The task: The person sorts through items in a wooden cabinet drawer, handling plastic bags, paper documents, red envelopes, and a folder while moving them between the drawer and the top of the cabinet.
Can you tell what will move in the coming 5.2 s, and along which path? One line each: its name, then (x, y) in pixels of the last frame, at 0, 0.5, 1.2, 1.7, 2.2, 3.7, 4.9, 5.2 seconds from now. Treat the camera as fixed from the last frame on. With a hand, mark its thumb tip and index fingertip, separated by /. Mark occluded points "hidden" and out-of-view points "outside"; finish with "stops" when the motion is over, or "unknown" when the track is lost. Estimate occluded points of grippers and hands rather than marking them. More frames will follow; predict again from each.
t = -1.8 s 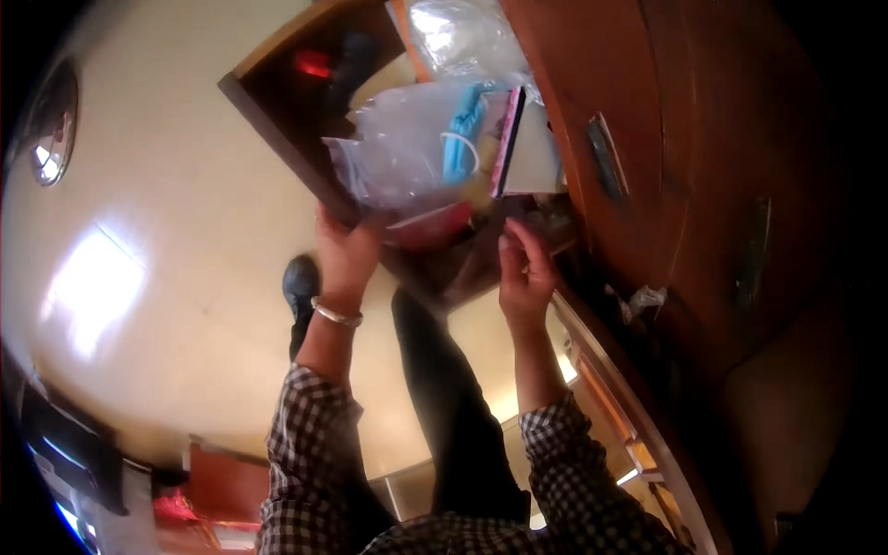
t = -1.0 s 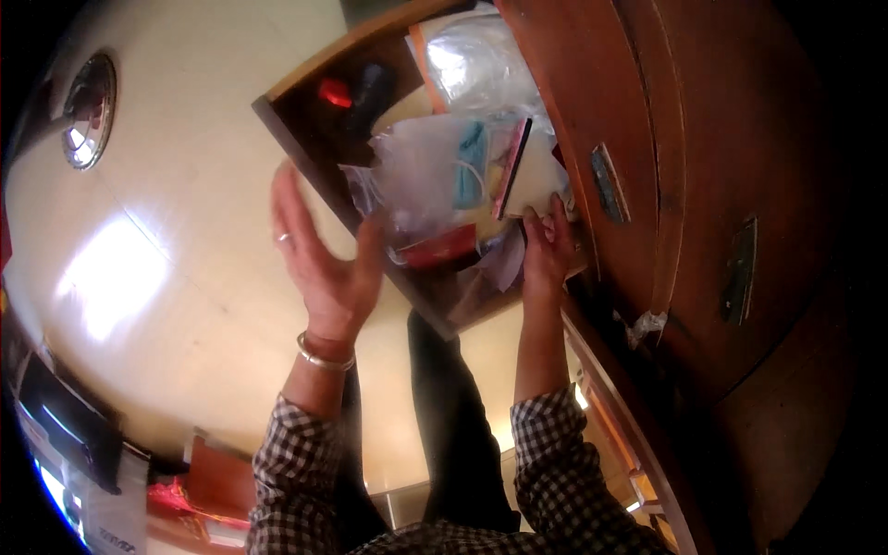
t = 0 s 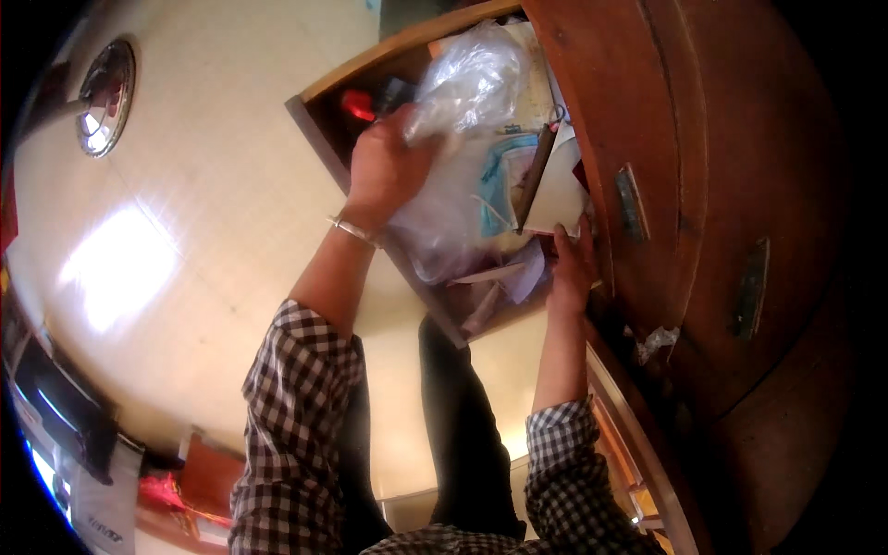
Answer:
shiny clear plastic packet: (468, 83) (460, 84) (409, 120) stops
white folder with pink edge: (552, 183) (571, 181) (496, 201) (493, 126) (477, 135) (443, 91) (431, 110) (431, 116)
red envelope with gold lettering: (478, 243) (478, 243) (478, 243) (478, 243) (496, 266) (482, 284) (461, 290) (454, 293)
pale purple paper slip: (522, 273) (522, 273) hidden hidden hidden (531, 204) (528, 196) (523, 204)
left hand: (440, 139)/(428, 115) (436, 140)/(417, 87) (445, 179)/(404, 116) (463, 204)/(489, 160) (480, 264)/(506, 229) (466, 227)/(495, 175) (484, 241)/(509, 186) (486, 256)/(512, 192)
right hand: (561, 230)/(580, 216) (581, 226)/(585, 213) (509, 258)/(527, 233) (544, 228)/(567, 200) (493, 239)/(513, 211) (503, 244)/(511, 215) (451, 276)/(459, 263) (471, 260)/(472, 254)

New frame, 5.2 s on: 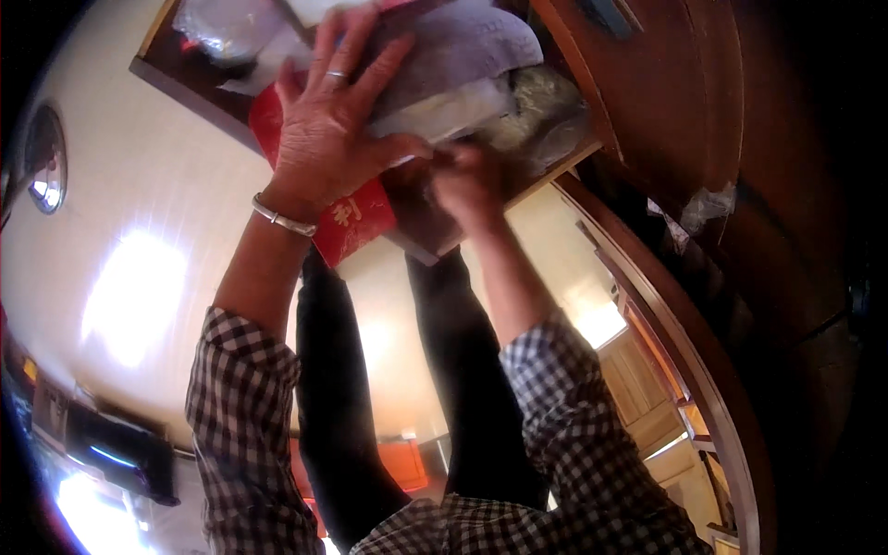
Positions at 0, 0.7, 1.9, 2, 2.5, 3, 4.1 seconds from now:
wooden drawer with stationery: (382, 83) (382, 83) (387, 64) (392, 61) (455, 22) (452, 9) (402, 26)
white folder with pink edge: (319, 8) outside stops
red envelope with gold lettering: (330, 187) (356, 148) (422, 164) stops
pale purple paper slip: (451, 53) (501, 63) (501, 63) (501, 63) hidden hidden hidden
left hand: (423, 138)/(418, 36) (415, 157)/(376, 101) (263, 120)/(299, 93) (274, 120)/(305, 95) outside/(386, 18) (462, 37)/(380, 10) (354, 43)/(348, 41)
right hand: (429, 158)/(431, 152) (468, 265)/(467, 251) (484, 407)/(485, 397) (483, 407)/(485, 396) (490, 404)/(490, 393) (493, 396)/(492, 390) (514, 192)/(489, 172)

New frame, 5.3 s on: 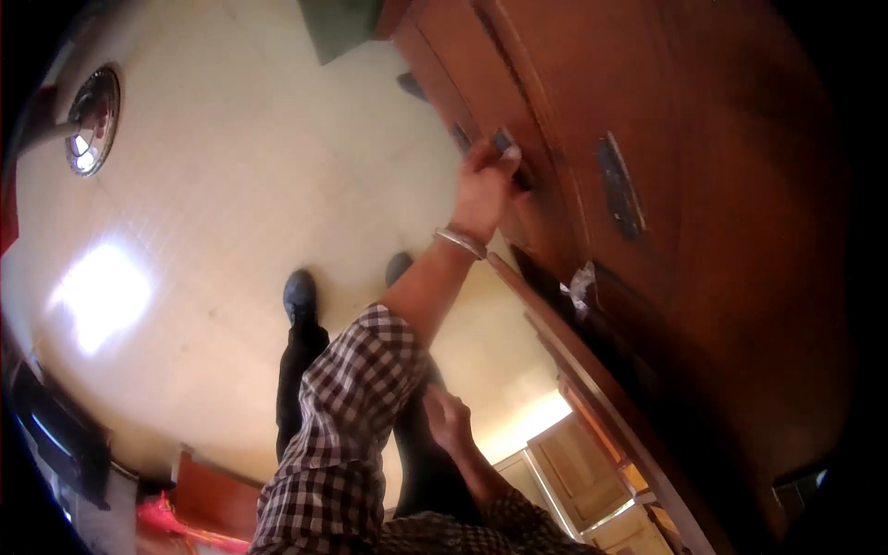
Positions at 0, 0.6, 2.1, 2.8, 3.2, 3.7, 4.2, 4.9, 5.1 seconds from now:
wooden drawer with cloths and tools: (509, 155) (422, 188) stops
long beige fabric sleeve: hidden (406, 195) (519, 165) (573, 213) (526, 166) (565, 211) (386, 153) stops
folded white cloth: hidden (472, 162) (472, 162) (472, 162) (472, 162) (472, 162) (472, 162) (504, 144) (508, 139)
left hand: (511, 153)/(507, 156) (346, 255)/(354, 234) (327, 431)/(322, 428) (327, 430)/(321, 426) (327, 433)/(322, 429) (333, 436)/(325, 432) (327, 439)/(321, 435) stops
right hand: (426, 401)/(429, 387) (418, 410)/(420, 399) (546, 204)/(558, 191) (605, 268)/(625, 252) (572, 251)/(607, 226) (596, 278)/(634, 252) (510, 200)/(544, 158) (520, 206)/(532, 172) (515, 203)/(527, 175)

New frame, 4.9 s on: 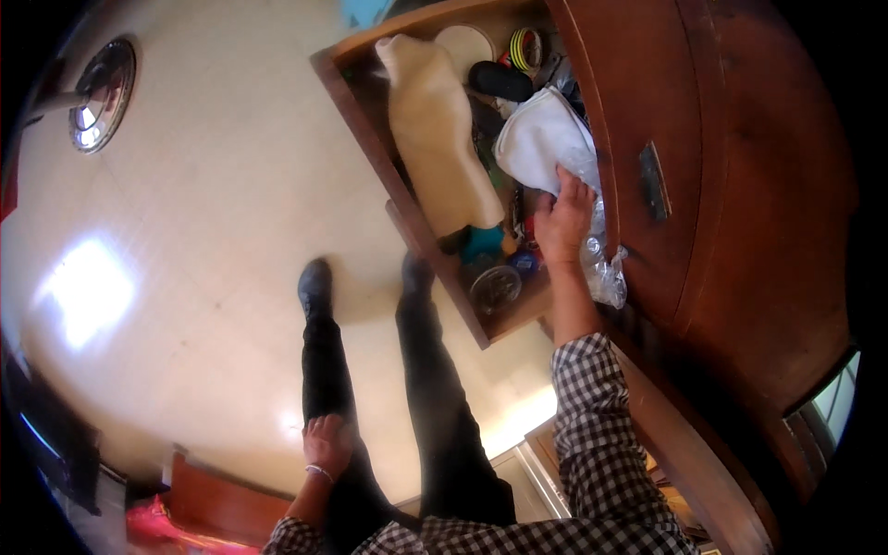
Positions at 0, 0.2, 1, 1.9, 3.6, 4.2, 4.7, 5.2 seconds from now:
folded white cloth: (541, 139) (544, 135) (481, 78) stops
white rectangular sheet: hidden hidden (552, 135) (514, 167) (542, 207) (533, 114) (563, 122) (480, 110)
translucent plastic carrier bag: (586, 187) (586, 187) (586, 187) hidden (597, 225) (609, 144) (590, 179) (588, 165)
left hand: (346, 429)/(340, 424) (346, 427)/(340, 422) (352, 424)/(349, 420) (385, 390)/(380, 387) (550, 71)/(544, 47) (525, 109)/(508, 79) (529, 111)/(547, 81) (528, 140)/(532, 131)
right hand: (548, 193)/(561, 165) (546, 191)/(557, 167) (555, 168)/(589, 144) (546, 189)/(554, 185) (540, 245)/(544, 233) (527, 138)/(549, 98) (462, 193)/(482, 144) (542, 244)/(565, 212)

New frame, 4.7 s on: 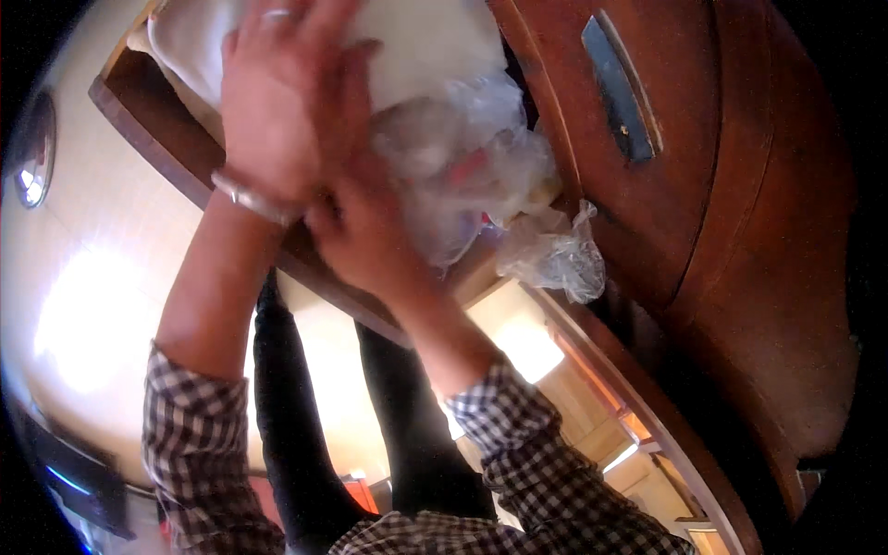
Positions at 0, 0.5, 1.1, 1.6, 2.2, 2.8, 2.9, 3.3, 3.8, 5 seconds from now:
white rectangular sheet: (423, 49) (319, 70) (325, 87) (305, 85) (314, 78) (328, 78) (330, 78) (302, 86) (328, 88) (336, 52)
translucent plastic carrier bag: (465, 160) (457, 159) (430, 95) (451, 58) (462, 52) (500, 47) (507, 47) (451, 51) (476, 49) (477, 229)
small folded beige fabric: hidden hidden (503, 181) (489, 174) (497, 163) (415, 148) (398, 146) (324, 141) (382, 132) (382, 132)
left hand: (353, 50)/outside (398, 90)/(405, 74) outside outside outside unknown
right hand: (307, 201)/(316, 122) (442, 251)/(470, 199) (503, 176)/(516, 148) (485, 166)/(500, 153) (465, 178)/(525, 121) (431, 130)/(462, 80) (435, 111)/(453, 72) (326, 133)/(338, 91) (505, 244)/(495, 214) (543, 259)/(546, 235)

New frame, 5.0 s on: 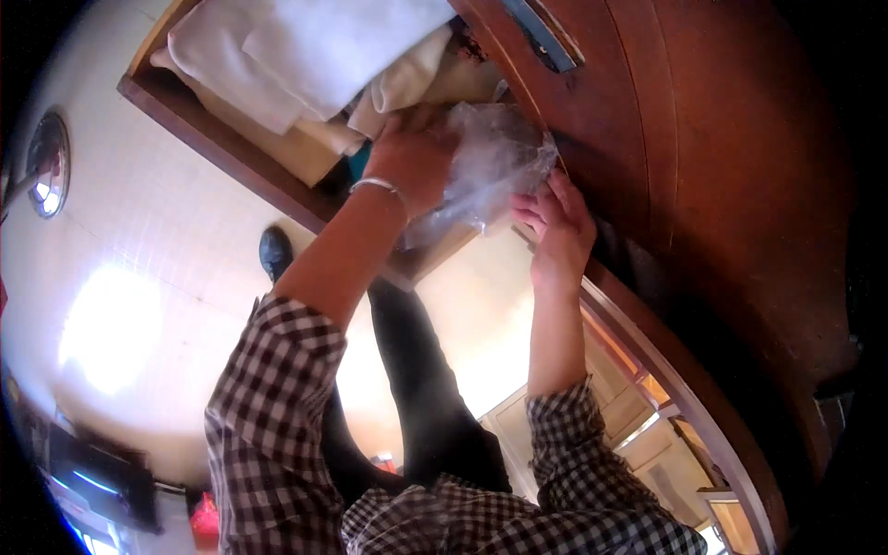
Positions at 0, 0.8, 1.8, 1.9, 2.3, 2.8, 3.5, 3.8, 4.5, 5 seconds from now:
translucent plastic carrier bag: (479, 166) (449, 127) (449, 127) (449, 127) (438, 128) (396, 230) (329, 240) (358, 258) (297, 270) (300, 297)
small crumpled clear plastic wrapper: (538, 173) (518, 187) (433, 251) (469, 201) (474, 157) (471, 278) hidden hidden (440, 284) (374, 343)
left hand: (443, 171)/(463, 133) (344, 202)/(336, 202) (342, 225)/(338, 215) (346, 225)/(340, 213) (337, 227)/(327, 224) (340, 273)/(328, 236) (249, 265)/(264, 245) (315, 284)/(320, 271) (230, 298)/(243, 284) (265, 341)/(278, 337)
right hand: (540, 189)/(544, 172) (521, 165)/(516, 165) (439, 223)/(439, 226) (471, 192)/(482, 169) (466, 168)/(468, 140) (472, 258)/(452, 237) (402, 300)/(410, 229) (384, 295)/(386, 258) (439, 259)/(429, 248) (376, 309)/(378, 305)

